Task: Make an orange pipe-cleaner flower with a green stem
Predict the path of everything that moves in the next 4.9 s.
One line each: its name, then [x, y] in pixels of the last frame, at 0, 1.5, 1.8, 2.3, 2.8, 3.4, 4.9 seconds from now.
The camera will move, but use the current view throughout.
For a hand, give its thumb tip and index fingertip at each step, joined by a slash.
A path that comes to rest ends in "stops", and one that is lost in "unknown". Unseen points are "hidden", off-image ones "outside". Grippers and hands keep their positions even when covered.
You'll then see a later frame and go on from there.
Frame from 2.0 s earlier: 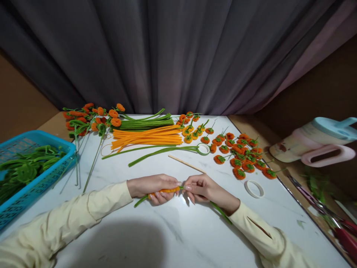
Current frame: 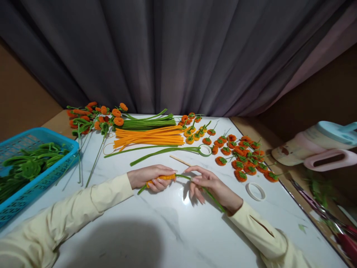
orange pipe-cleaner flower with green stem: [168, 177] [173, 185] [172, 184] [172, 185] [168, 173] [167, 168] [160, 164]
left hand: [177, 172]/[174, 180] [186, 174]/[179, 189] [183, 174]/[178, 191] [185, 177]/[177, 190] [176, 167]/[171, 176] [173, 163]/[171, 170] [167, 155]/[164, 166]
right hand: [192, 179]/[186, 177] [183, 186]/[183, 191] [184, 185]/[182, 191] [183, 185]/[183, 191] [191, 177]/[185, 183] [182, 196]/[171, 192] [163, 196]/[171, 205]

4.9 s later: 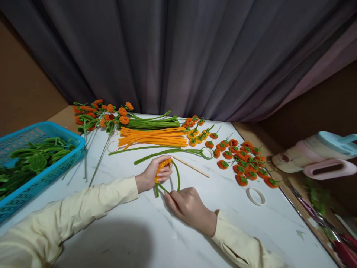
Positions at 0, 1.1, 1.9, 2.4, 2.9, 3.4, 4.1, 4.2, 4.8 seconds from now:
orange pipe-cleaner flower with green stem: [165, 164] [167, 163] [172, 160] [171, 159] [172, 161] [172, 161] [174, 157] [174, 157] [172, 155]
left hand: [172, 156]/[168, 166] [168, 155]/[169, 159] [174, 156]/[173, 159] [172, 152]/[170, 156] [174, 153]/[172, 160] [173, 153]/[170, 162] [172, 159]/[171, 163] [173, 159]/[171, 163] [169, 157]/[167, 160]
right hand: [168, 195]/[174, 204] [179, 176]/[175, 172] [178, 175]/[178, 173] [180, 173]/[177, 168] [180, 176]/[175, 172] [179, 175]/[175, 172] [179, 174]/[175, 173] stops

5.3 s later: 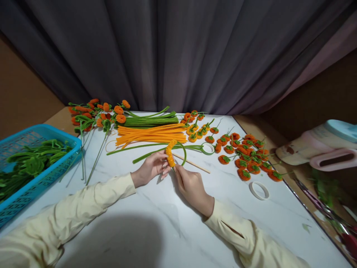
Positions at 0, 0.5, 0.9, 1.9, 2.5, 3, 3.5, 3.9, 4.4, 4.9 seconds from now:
orange pipe-cleaner flower with green stem: [171, 153] [171, 157] [170, 156] [169, 159] [167, 159] [169, 162] [170, 170] [173, 170] [175, 168] [178, 165]
left hand: [169, 155]/[170, 161] [171, 152]/[171, 161] [169, 150]/[171, 159] [171, 150]/[171, 161] [169, 149]/[168, 159] [171, 154]/[169, 164] [177, 160]/[172, 170] [176, 166]/[167, 173] [176, 170]/[167, 176] [179, 173]/[175, 173]
right hand: [178, 170]/[174, 170] [177, 171]/[173, 170] [175, 172]/[172, 170] [173, 176]/[170, 175] [173, 174]/[171, 170] [172, 175]/[171, 176] [178, 168]/[175, 165] [179, 168]/[177, 171] [184, 165]/[182, 169] [183, 166]/[182, 173]

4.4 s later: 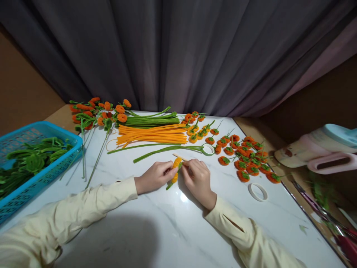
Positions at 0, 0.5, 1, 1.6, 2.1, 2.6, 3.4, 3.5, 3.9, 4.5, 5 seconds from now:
orange pipe-cleaner flower with green stem: [176, 168] [178, 165] [180, 162] [179, 164] [178, 161] [176, 166] [174, 160] [174, 160] [175, 163] [176, 162] [176, 154]
left hand: [177, 170]/[168, 176] [180, 174]/[175, 173] [174, 169]/[181, 158] [181, 168]/[178, 168] [177, 160]/[173, 165] [177, 158]/[172, 168] [173, 158]/[167, 171] [172, 157]/[168, 168] [180, 168]/[180, 157] [178, 161]/[179, 160] [171, 152]/[169, 158]
right hand: [184, 165]/[183, 169] [183, 167]/[183, 173] [187, 162]/[185, 171] [183, 171]/[183, 178] [188, 166]/[186, 172] [183, 169]/[183, 171] [185, 167]/[185, 175] [185, 167]/[185, 175] [182, 169]/[181, 172] [185, 165]/[184, 172] [184, 159]/[185, 166]

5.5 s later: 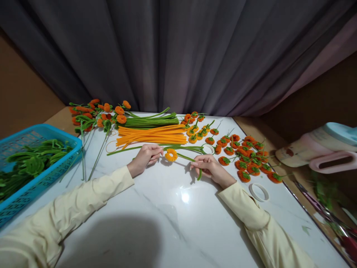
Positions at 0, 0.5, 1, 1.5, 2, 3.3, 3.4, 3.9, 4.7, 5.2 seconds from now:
orange pipe-cleaner flower with green stem: [171, 155] [180, 179] [173, 172] [172, 164] [173, 175] [175, 177] [175, 177] [176, 178] [176, 182] [175, 177]
left hand: [164, 149]/[161, 154] [169, 153]/[174, 156] [176, 166]/[180, 165] [173, 164]/[175, 165] [172, 174]/[173, 181] [166, 173]/[178, 171] [165, 174]/[177, 172] [172, 175]/[176, 179] [178, 185]/[180, 187] [177, 174]/[176, 173]
right hand: [192, 163]/[192, 169] [194, 167]/[192, 172] [189, 164]/[184, 166] [190, 164]/[186, 167] [178, 171]/[183, 181] [187, 176]/[189, 186] [187, 177]/[190, 187] [187, 175]/[189, 185] [186, 177]/[190, 186] [179, 172]/[184, 182]

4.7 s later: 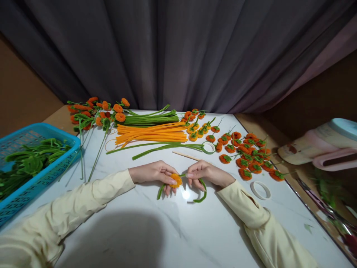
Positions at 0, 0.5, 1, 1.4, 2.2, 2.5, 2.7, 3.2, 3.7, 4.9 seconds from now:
orange pipe-cleaner flower with green stem: [176, 180] [175, 176] [175, 175] [174, 173] [177, 175] [178, 168] [178, 166] [178, 166] [174, 164] [178, 155]
left hand: [178, 184]/[180, 186] [177, 172]/[176, 172] [179, 173]/[173, 173] [176, 168]/[172, 170] [168, 172]/[182, 171] [169, 165]/[173, 148] [170, 162]/[177, 158] [176, 165]/[178, 169] [175, 165]/[175, 169] [163, 153]/[161, 148]
right hand: [186, 175]/[190, 185] [179, 170]/[184, 180] [172, 178]/[179, 185] [173, 176]/[179, 182] [179, 177]/[172, 176] [180, 173]/[182, 179] [179, 171]/[181, 177] [180, 167]/[180, 176] [178, 165]/[179, 173] [184, 158]/[182, 158]

